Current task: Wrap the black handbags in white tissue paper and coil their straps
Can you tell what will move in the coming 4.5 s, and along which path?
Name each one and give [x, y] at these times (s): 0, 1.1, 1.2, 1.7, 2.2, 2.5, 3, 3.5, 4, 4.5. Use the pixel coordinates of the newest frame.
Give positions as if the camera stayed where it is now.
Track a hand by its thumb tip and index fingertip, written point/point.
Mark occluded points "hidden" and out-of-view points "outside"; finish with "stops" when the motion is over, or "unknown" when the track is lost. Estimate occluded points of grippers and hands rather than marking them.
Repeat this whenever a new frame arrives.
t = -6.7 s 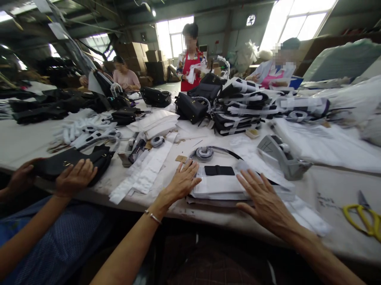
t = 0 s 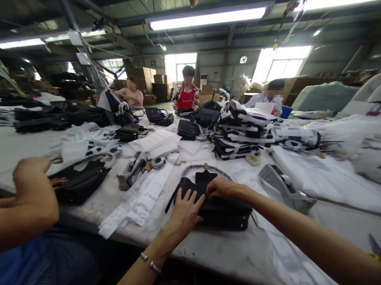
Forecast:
left hand: [203, 220]/[204, 195] [201, 211]/[207, 201] [201, 214]/[209, 206] [202, 220]/[203, 213] [197, 214]/[200, 208] [191, 211]/[195, 205] [188, 221]/[191, 208] [184, 217]/[186, 208] unknown
right hand: [212, 196]/[208, 198] [224, 214]/[212, 203] [226, 218]/[214, 209] [233, 228]/[217, 216] [199, 203]/[194, 199] [195, 222]/[189, 201] [194, 228]/[185, 198] [188, 219]/[179, 207] [189, 234]/[179, 217] [189, 231]/[179, 215]

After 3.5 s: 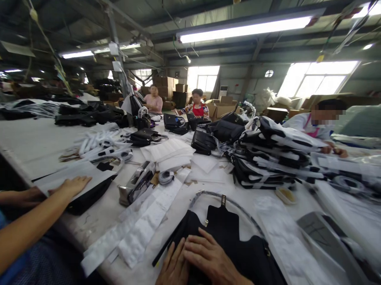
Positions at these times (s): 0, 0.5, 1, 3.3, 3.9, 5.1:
black handbag with gold clasp: [221, 249] [223, 260] [221, 262] hidden [226, 268] [227, 272]
white tissue paper sheet: hidden hidden hidden [190, 163] [210, 180] [227, 227]
right hand: [193, 282]/[183, 257] outside/[182, 274] outside/[181, 267] unknown

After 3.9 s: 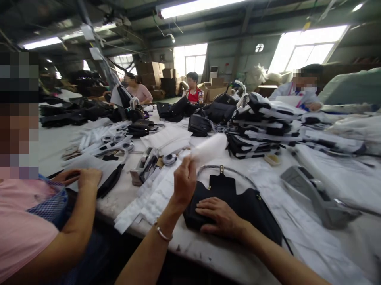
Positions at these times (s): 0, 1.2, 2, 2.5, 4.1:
white tissue paper sheet: [208, 149] [226, 184] [225, 188] [224, 196] [228, 198]
left hand: [194, 164]/[199, 158] [213, 197]/[220, 195] [226, 211]/[224, 214] [229, 222]/[231, 218] [224, 223]/[229, 220]
right hand: [202, 233]/[196, 212] [228, 210]/[225, 209] [238, 224]/[227, 218] [241, 222]/[238, 224] [231, 218]/[232, 224]

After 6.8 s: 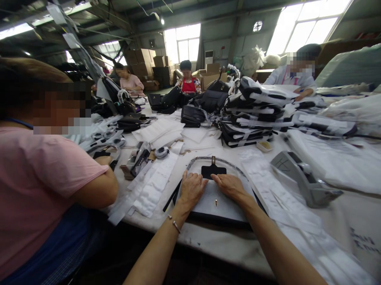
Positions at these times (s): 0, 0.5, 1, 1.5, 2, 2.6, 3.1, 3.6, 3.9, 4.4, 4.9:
left hand: [206, 180]/[202, 180] [206, 179]/[202, 180] [198, 179]/[201, 178] [209, 192]/[217, 197] [214, 208]/[220, 211] [214, 216]/[218, 212] [214, 217]/[217, 215] [217, 227]/[218, 218] [218, 228]/[218, 216] [219, 213]/[224, 206] [197, 199]/[201, 192]
right hand: [213, 175]/[217, 184] [219, 173]/[222, 168] [223, 166]/[216, 177] [210, 182]/[215, 186] [211, 182]/[215, 185] [216, 205]/[212, 206] [215, 205]/[213, 206] [216, 207]/[213, 208] [217, 205]/[215, 208] [210, 195]/[208, 193] [216, 214]/[206, 193]

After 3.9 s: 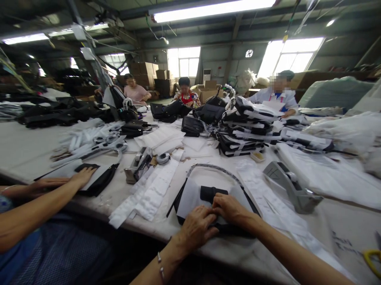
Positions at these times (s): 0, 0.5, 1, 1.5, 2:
black handbag with gold clasp: [214, 206] [214, 202] [215, 201] [215, 200] [215, 197]
white tissue paper sheet: [213, 201] [213, 201] [214, 195] stops
left hand: [217, 231]/[218, 219] [219, 216]/[223, 209] [198, 202]/[201, 197] [202, 204]/[205, 196] [204, 209]/[210, 198]
right hand: [216, 209]/[214, 212] [211, 198]/[208, 197] [215, 218]/[206, 198] [223, 212]/[205, 199] [233, 211]/[218, 192]

